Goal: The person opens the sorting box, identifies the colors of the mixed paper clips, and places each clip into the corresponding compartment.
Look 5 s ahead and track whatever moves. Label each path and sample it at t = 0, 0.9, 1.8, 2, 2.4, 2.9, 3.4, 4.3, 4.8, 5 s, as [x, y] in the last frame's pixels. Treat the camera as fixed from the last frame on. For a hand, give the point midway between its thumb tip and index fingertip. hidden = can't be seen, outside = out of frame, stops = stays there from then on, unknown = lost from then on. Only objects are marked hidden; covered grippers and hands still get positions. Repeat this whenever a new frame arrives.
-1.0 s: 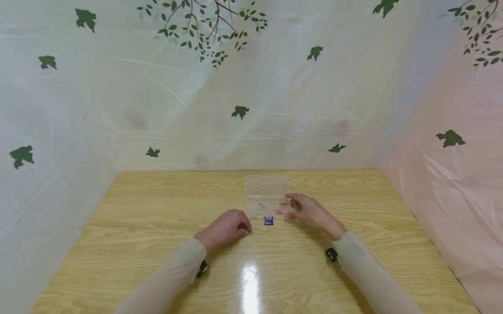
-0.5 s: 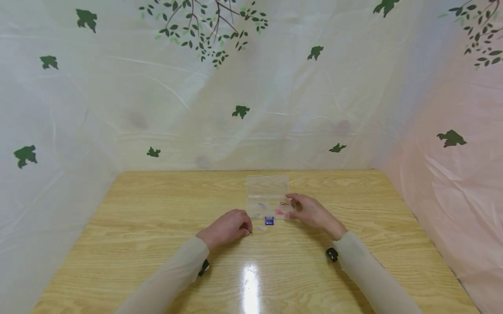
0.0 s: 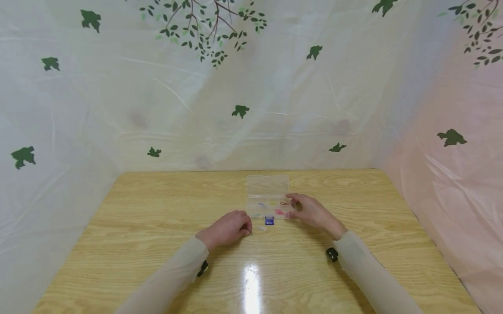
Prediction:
green paper clip: [251, 234] [248, 220] [255, 207] [255, 208] [256, 209] [256, 210] stops
left hand: [250, 232] [246, 221] [255, 205] [255, 205] [256, 207] [256, 210] [257, 211] [250, 204] stops

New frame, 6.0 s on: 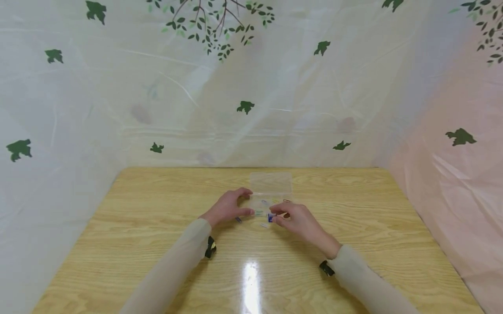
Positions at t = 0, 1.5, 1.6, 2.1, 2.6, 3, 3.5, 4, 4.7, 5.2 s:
white paper clip: [266, 226] hidden hidden hidden hidden [265, 230] [266, 224] [266, 214] [260, 201] [255, 194]
right hand: [273, 214] [264, 231] [265, 229] [265, 231] [265, 232] [266, 232] [268, 222] [268, 211] [262, 198] [257, 192]

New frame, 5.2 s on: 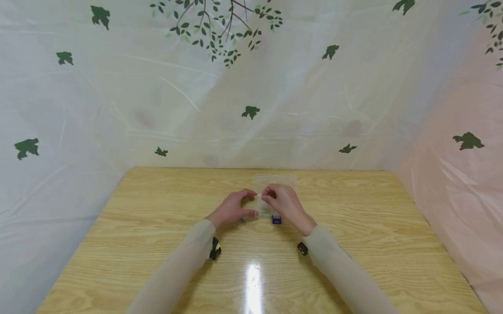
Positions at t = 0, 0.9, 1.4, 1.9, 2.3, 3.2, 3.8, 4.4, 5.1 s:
left hand: [259, 204] [258, 204] [259, 204] [259, 205] [258, 203] [251, 201] [246, 212] [247, 220] [245, 221]
right hand: [263, 197] [267, 197] [283, 199] [296, 199] [296, 202] stops

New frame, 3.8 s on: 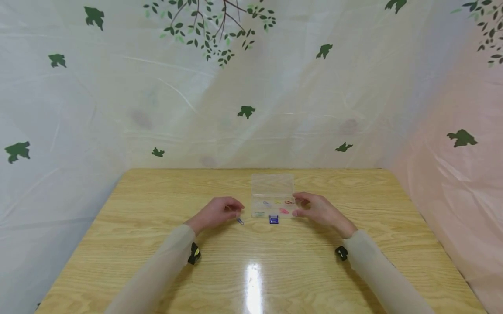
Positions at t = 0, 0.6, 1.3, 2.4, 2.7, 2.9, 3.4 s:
blue paper clip: [240, 221] [241, 222] [241, 220] [252, 205] [258, 203] [261, 202] [269, 198]
left hand: [243, 212] [244, 219] [241, 220] [251, 205] [257, 203] [260, 202] [268, 198]

